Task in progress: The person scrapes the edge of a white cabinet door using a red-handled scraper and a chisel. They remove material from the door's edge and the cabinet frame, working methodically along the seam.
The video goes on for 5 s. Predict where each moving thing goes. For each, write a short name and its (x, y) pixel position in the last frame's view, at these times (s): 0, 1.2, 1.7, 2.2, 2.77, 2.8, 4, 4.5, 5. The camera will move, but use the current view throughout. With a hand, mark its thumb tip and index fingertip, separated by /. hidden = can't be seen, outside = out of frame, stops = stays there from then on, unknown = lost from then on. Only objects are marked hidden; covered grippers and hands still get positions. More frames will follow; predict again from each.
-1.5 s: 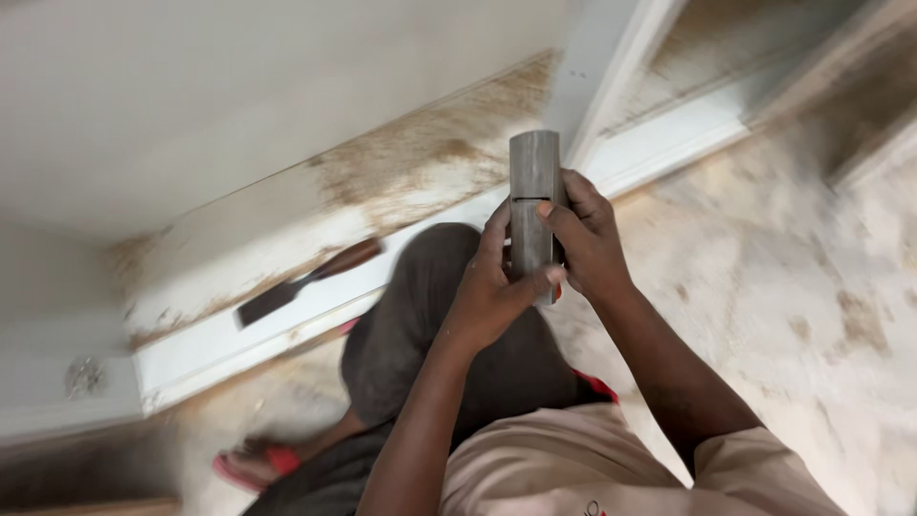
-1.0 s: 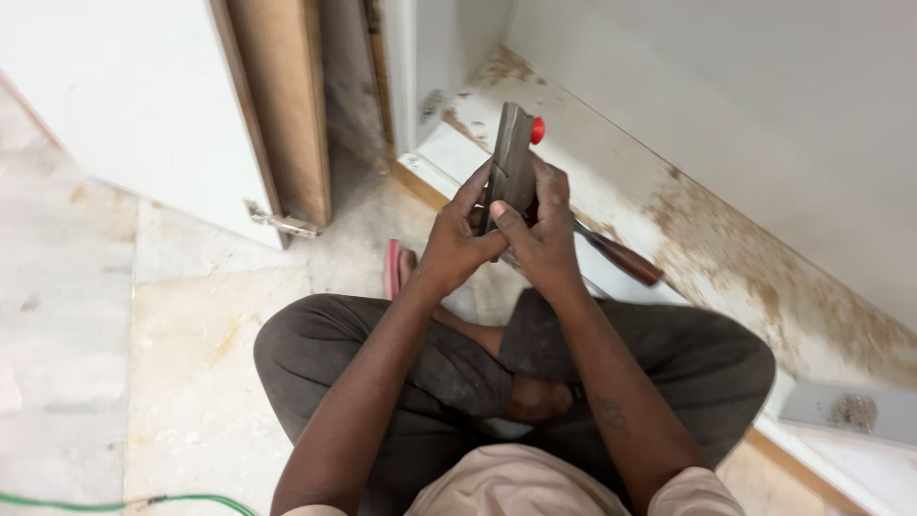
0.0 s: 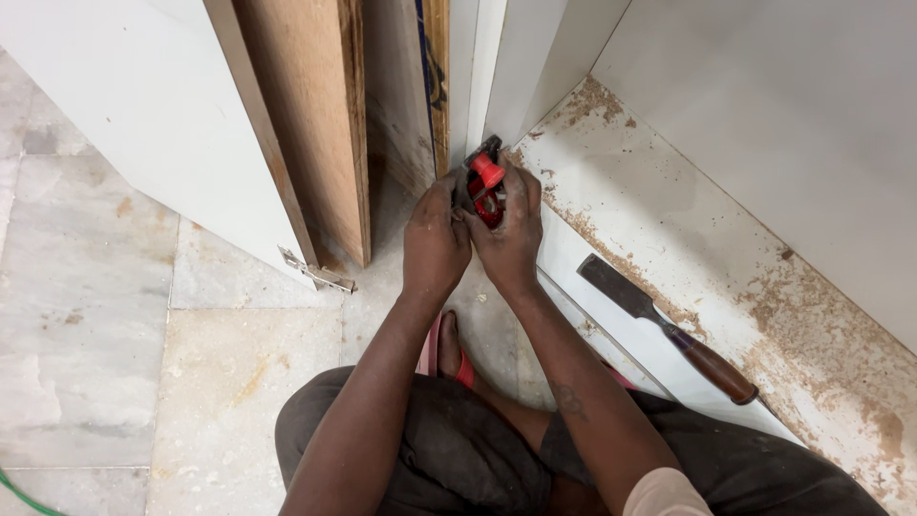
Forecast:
small metal hand plane with red knob: (484, 186) (508, 72) (479, 154) (480, 190) (488, 133) (494, 108) (479, 203) (525, 91) (489, 168)
left hand: (453, 214)/(453, 176) (494, 118)/(452, 77) (469, 176)/(441, 151) (466, 205)/(446, 189) (467, 133)/(437, 133) (467, 113)/(436, 111) (467, 197)/(449, 193) (500, 75)/(471, 96) (472, 153)/(447, 153)
right hand: (465, 209)/(505, 155) (475, 129)/(543, 41) (472, 182)/(499, 117) (472, 213)/(488, 172) (480, 159)/(512, 93) (487, 147)/(522, 67) (474, 228)/(486, 182) (501, 140)/(533, 66) (477, 197)/(505, 129)

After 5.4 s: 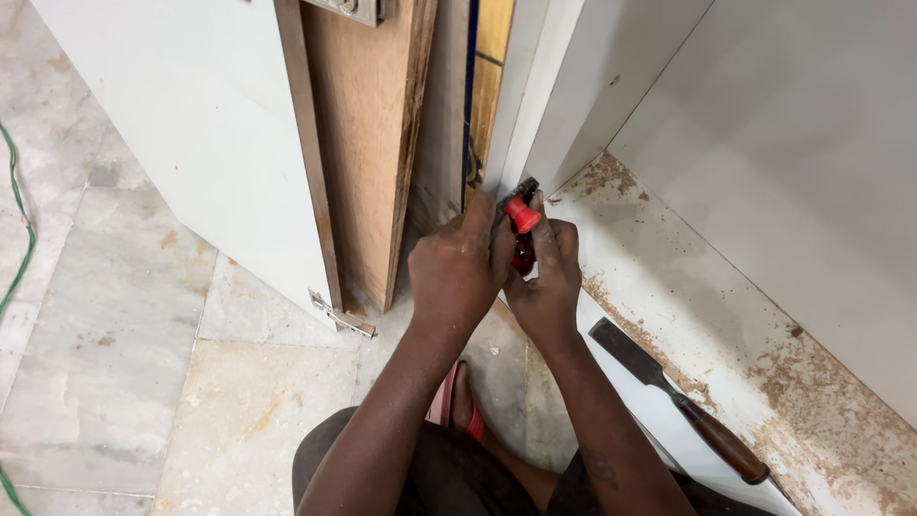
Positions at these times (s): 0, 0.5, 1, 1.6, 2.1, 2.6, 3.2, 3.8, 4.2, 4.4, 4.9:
small metal hand plane with red knob: (520, 228) (504, 249) (587, 144) hidden (601, 242) (655, 165) (583, 189) (703, 103) (566, 230) (562, 243) (584, 249)
left hand: (507, 225)/(485, 214) (493, 246)/(477, 240) (549, 117)/(510, 127) outside (541, 160)/(504, 161) (551, 106)/(506, 112) (528, 156)/(504, 142) (580, 58)/(532, 46) (520, 188)/(497, 179) (516, 202)/(493, 204) (530, 203)/(496, 195)
right hand: (503, 258)/(530, 209) (495, 277)/(509, 238) (529, 188)/(588, 86) (549, 148)/outside (518, 225)/(574, 152) (532, 190)/(599, 100) (513, 209)/(565, 148) (546, 151)/(626, 58) (504, 235)/(548, 175) (503, 244)/(548, 184) (504, 241)/(559, 175)

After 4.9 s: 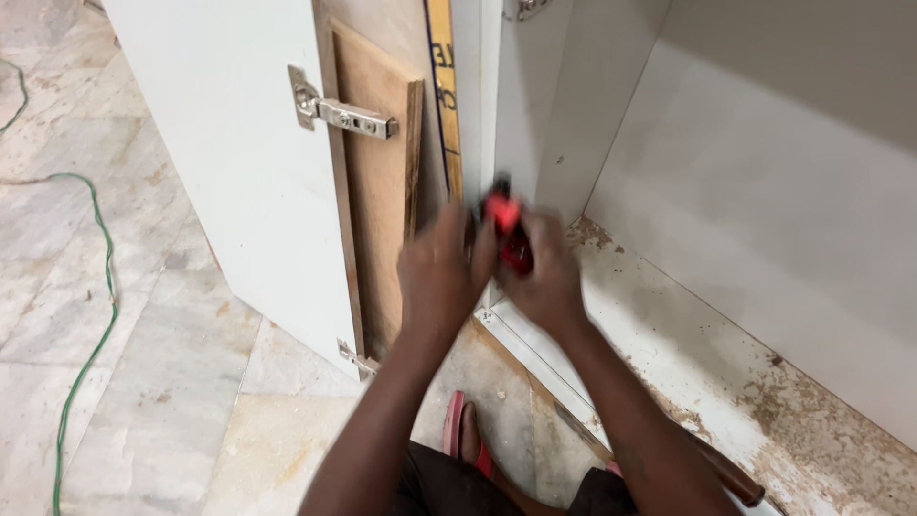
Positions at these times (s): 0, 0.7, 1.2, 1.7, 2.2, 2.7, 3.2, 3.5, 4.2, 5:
small metal hand plane with red knob: (504, 226) (507, 408) (520, 399) (510, 405) (504, 420) (500, 414) (533, 425) stops
wide chisel with brown wooden handle: (702, 451) (702, 451) (702, 451) (702, 451) (702, 451) (702, 451) (689, 412) (686, 407) (538, 358) (525, 320)
left hand: (491, 220)/(468, 216) (507, 361)/(494, 361) (526, 376)/(518, 378) (521, 384)/(494, 382) (512, 282)/(496, 287) (508, 275)/(499, 279) (533, 330)/(526, 334) (557, 352)/(547, 353) (533, 314)/(525, 301) (510, 296)/(502, 281)
right hand: (486, 258)/(517, 208) (511, 401)/(502, 388) (528, 389)/(524, 366) (503, 412)/(529, 367) (506, 425)/(520, 383) (509, 422)/(515, 385) (631, 394)/(647, 364) (647, 401)/(665, 377) (512, 353)/(517, 330) (495, 331)/(515, 298)

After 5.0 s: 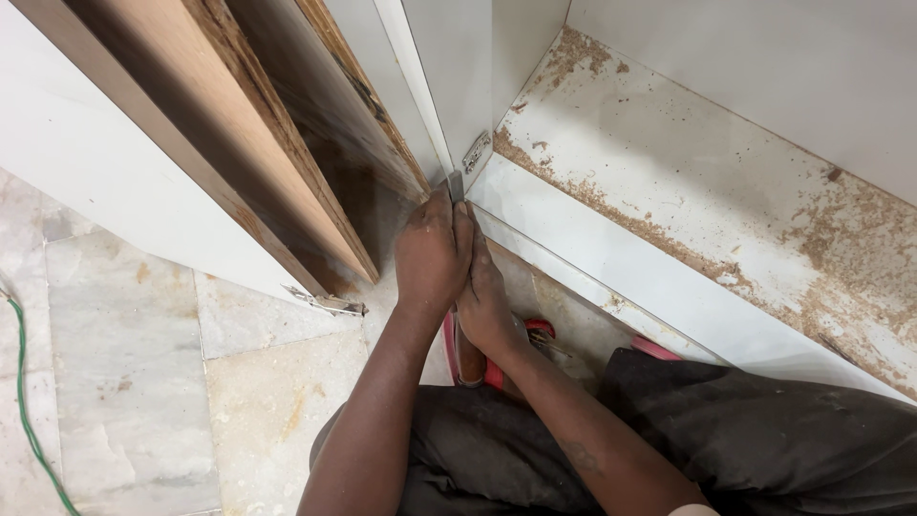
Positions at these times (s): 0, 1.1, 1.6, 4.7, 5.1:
wide chisel with brown wooden handle: (464, 272) (509, 283) (617, 160) (548, 64) (528, 75)
left hand: (460, 206)/(447, 185) (463, 216)/(478, 193) (451, 156)/(492, 144) (434, 129)/(477, 113) (424, 136)/(463, 120)
right hand: (452, 256)/(470, 205) (492, 287)/(513, 228) (670, 225)/(679, 148) unknown

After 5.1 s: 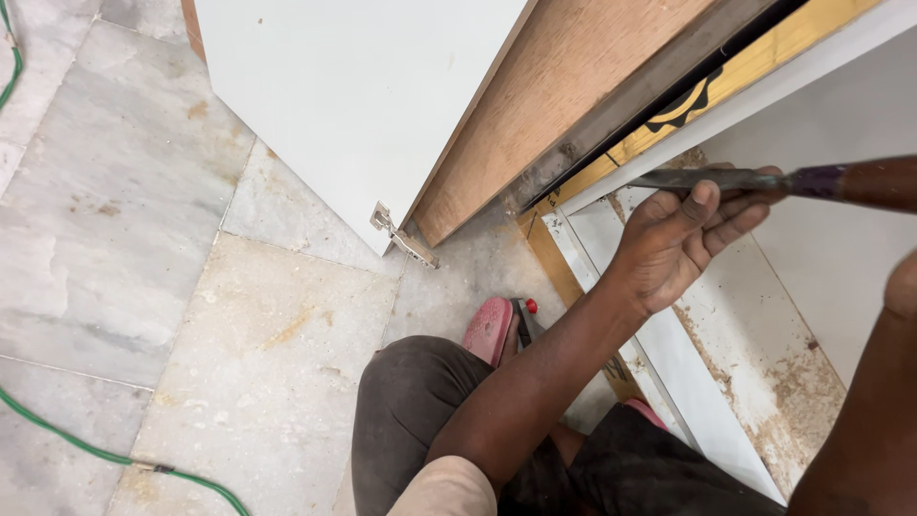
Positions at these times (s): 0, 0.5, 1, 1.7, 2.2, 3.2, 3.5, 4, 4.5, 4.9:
wide chisel with brown wooden handle: (788, 182) (793, 179) (784, 183) (766, 192) stops
left hand: (707, 183)/(735, 187) (708, 182)/(740, 184) (700, 184)/(734, 187) (693, 189)/(725, 191) (685, 191)/(721, 192) (674, 195)/(712, 194) (668, 198)/(696, 207) (664, 197)/(665, 224) (660, 194)/(664, 218) (663, 194)/(669, 216)
right hand: (854, 187)/(878, 155) (853, 187)/(870, 160) (862, 185)/(872, 164) (871, 183)/(871, 171) (880, 185)/(874, 177) (902, 184)/(886, 189) (916, 185)/(897, 193) outside outside (893, 172)/(916, 193)

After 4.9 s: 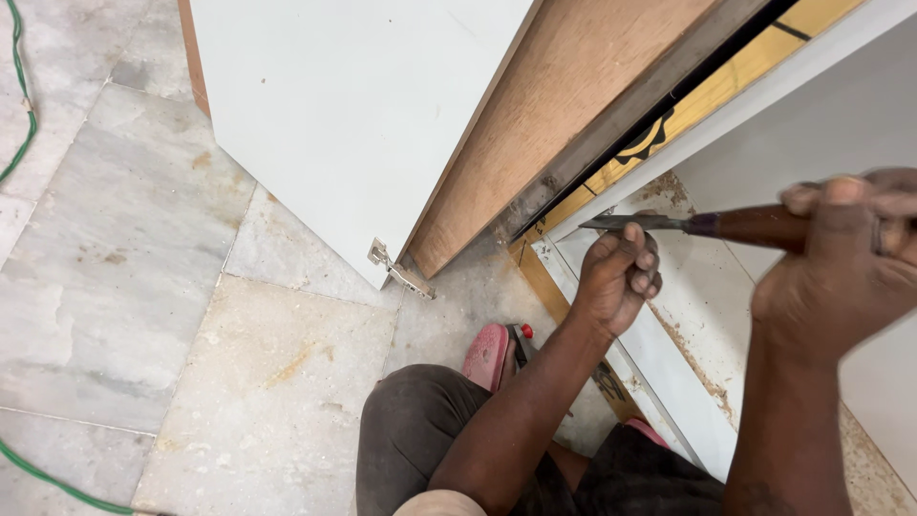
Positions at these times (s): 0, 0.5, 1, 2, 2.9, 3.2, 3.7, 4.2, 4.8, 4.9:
wide chisel with brown wooden handle: (714, 225) (707, 221) (667, 296) (656, 351) (626, 338) (614, 333) (611, 338) (746, 316) (819, 238) (845, 218)
left hand: (630, 227)/(639, 246) (620, 227)/(633, 239) (623, 263)/(619, 270) (646, 205)/(618, 205) unknown
right hand: (816, 197)/(838, 215) (813, 190)/(846, 204) (717, 335)/(737, 318) (637, 403)/(635, 392) (610, 385)/(613, 370) (591, 369)/(601, 350) (592, 373)/(604, 350) (730, 382)/(708, 344) (708, 277)/(753, 218) (719, 269)/(768, 208)

